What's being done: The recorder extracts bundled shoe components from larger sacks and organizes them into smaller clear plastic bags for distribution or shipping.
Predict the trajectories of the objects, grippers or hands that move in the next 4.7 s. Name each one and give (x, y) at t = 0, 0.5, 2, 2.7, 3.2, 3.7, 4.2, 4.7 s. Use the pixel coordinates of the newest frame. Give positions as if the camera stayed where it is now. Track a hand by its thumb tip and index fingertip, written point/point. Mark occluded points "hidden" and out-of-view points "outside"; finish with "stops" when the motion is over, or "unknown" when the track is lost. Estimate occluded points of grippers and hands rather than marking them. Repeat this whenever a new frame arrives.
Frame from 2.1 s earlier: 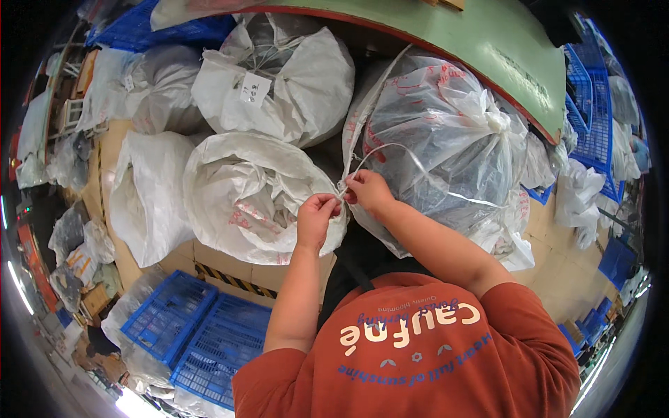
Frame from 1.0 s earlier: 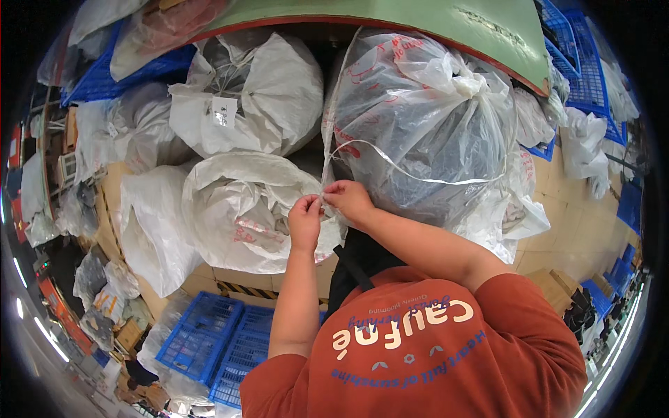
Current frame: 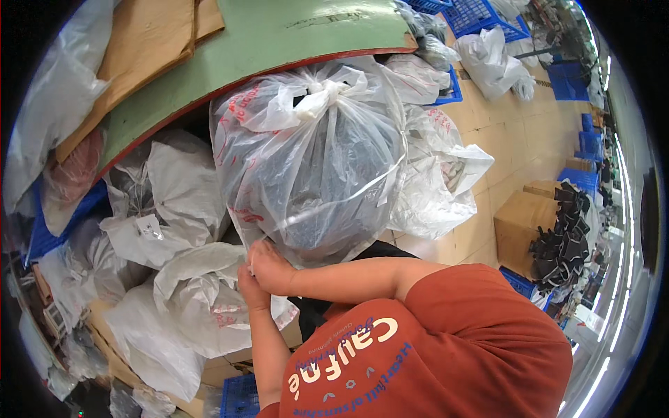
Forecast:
white plastic tie string: (324, 207) (328, 206) (352, 96) (351, 93) (335, 105) (341, 100) (349, 101) (364, 102)
white woven outer sack with rolled rim: (230, 204) (222, 190) (233, 141) stops
left hand: (263, 265)/(257, 261) (263, 264)/(259, 258) (305, 121)/(314, 114) (304, 109)/(310, 113) (309, 104)/(306, 109) (298, 107)/(300, 109) (311, 119)/(311, 117) (314, 127)/(310, 120)
right hand: (252, 267)/(253, 258) (245, 258)/(245, 251) (327, 106)/(324, 107) (319, 113)/(314, 117) (310, 124)/(305, 111) (318, 124)/(308, 117) (316, 114)/(308, 113) (328, 105)/(322, 103)

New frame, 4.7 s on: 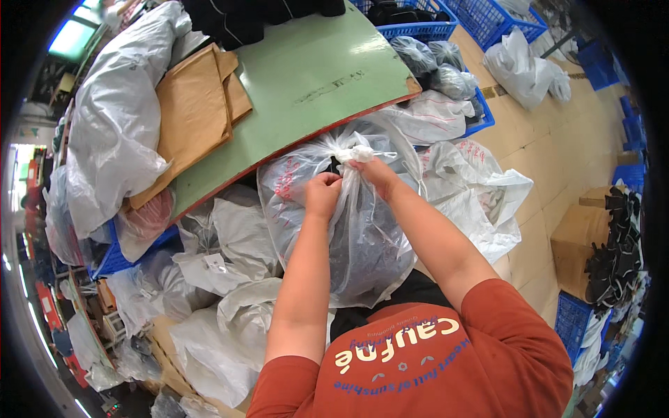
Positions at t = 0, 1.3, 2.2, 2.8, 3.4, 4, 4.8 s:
white plastic tie string: (378, 155) (392, 143) (363, 162) (316, 173) (283, 237) (262, 282) (339, 235)
large knotted clear bag of dark parts: (345, 214) (346, 212) (344, 211) (349, 215) (337, 215) (340, 199) (340, 199)
white woven outer sack with rolled rim: (267, 217) (267, 217) (267, 217) (267, 217) (267, 217) (267, 217) (292, 239)
left hand: (339, 183)/(336, 177) (340, 175)/(348, 166) (344, 170)/(342, 166) (278, 181)/(279, 173) (239, 277)/(240, 279) (245, 309)/(247, 305) (311, 281)/(313, 280)
right hand: (346, 164)/(342, 161) (363, 151)/(366, 150) (349, 167)/(350, 163) (370, 162)/(370, 148) (333, 245)/(316, 220) (273, 283)/(275, 282) (315, 273)/(317, 272)

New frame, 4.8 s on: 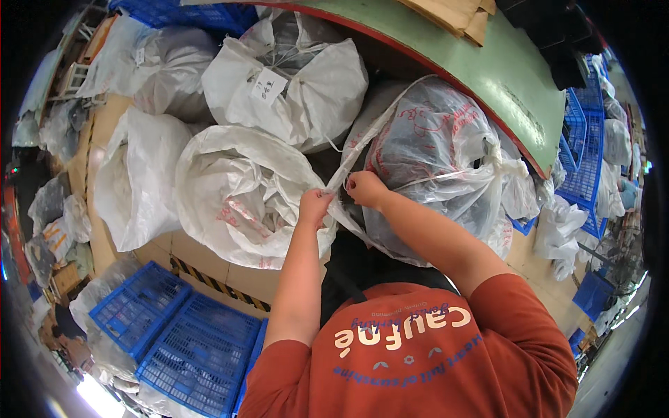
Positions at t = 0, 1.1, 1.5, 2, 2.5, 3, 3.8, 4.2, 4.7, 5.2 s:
white plastic tie string: (402, 186) (337, 214) (339, 208) (346, 189) (351, 199) (377, 189) (381, 176) (363, 182) (385, 186) (381, 176)
white woven outer sack with rolled rim: (355, 144) (357, 145) (357, 145) (359, 145) (362, 143) (356, 146) (380, 122) (365, 130) (378, 113) (378, 115)
left hand: (333, 195)/(333, 195) (338, 204)/(342, 202) (336, 204)/(341, 203) (328, 204)/(331, 203) (345, 201)/(349, 206) (326, 209)/(324, 207) (373, 161)/(375, 172) (352, 149)/(358, 161) (381, 130)/(382, 141) (377, 140)/(378, 150)
right hand: (347, 193)/(349, 192) (344, 205)/(342, 198) (346, 199)/(345, 184) (347, 195)/(345, 187) (351, 197)/(349, 190) (320, 222)/(316, 206) (388, 200)/(384, 191) (384, 201)/(378, 194) (377, 183)/(376, 178) (375, 185)/(374, 191)

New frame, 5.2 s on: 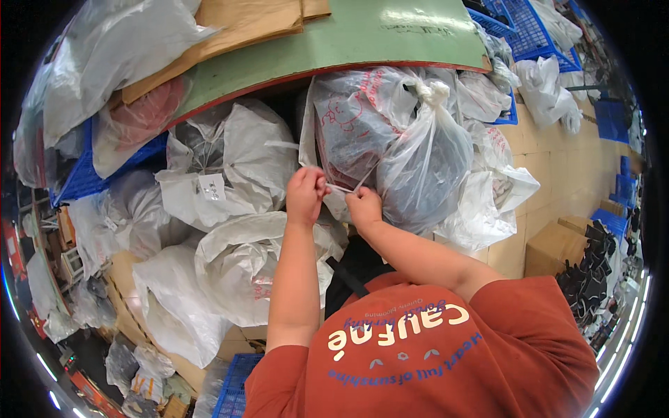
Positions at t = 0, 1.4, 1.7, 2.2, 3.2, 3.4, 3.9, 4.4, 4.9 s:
white plastic tie string: (343, 189) (349, 209) (346, 216) (350, 230) (324, 212) (326, 212) (324, 212) (327, 211) (328, 219)
white woven outer sack with rolled rim: (308, 136) (305, 160) (307, 158) (309, 170) (305, 157) stops
left hand: (313, 169)/(320, 176) (331, 201)/(339, 203) (337, 205)/(342, 209) (330, 221)/(332, 220) (313, 208)/(319, 209) (312, 212)/(317, 211) (324, 212)/(330, 211) (331, 215)/(330, 213) (321, 223)/(322, 223)
right hand: (345, 196)/(350, 201) (365, 212)/(368, 211) (359, 237)/(359, 236) (355, 257)/(356, 256) (347, 235)/(345, 229) (349, 230)/(349, 223) (353, 243)/(350, 242) (328, 213)/(331, 209) (332, 225)/(331, 219)

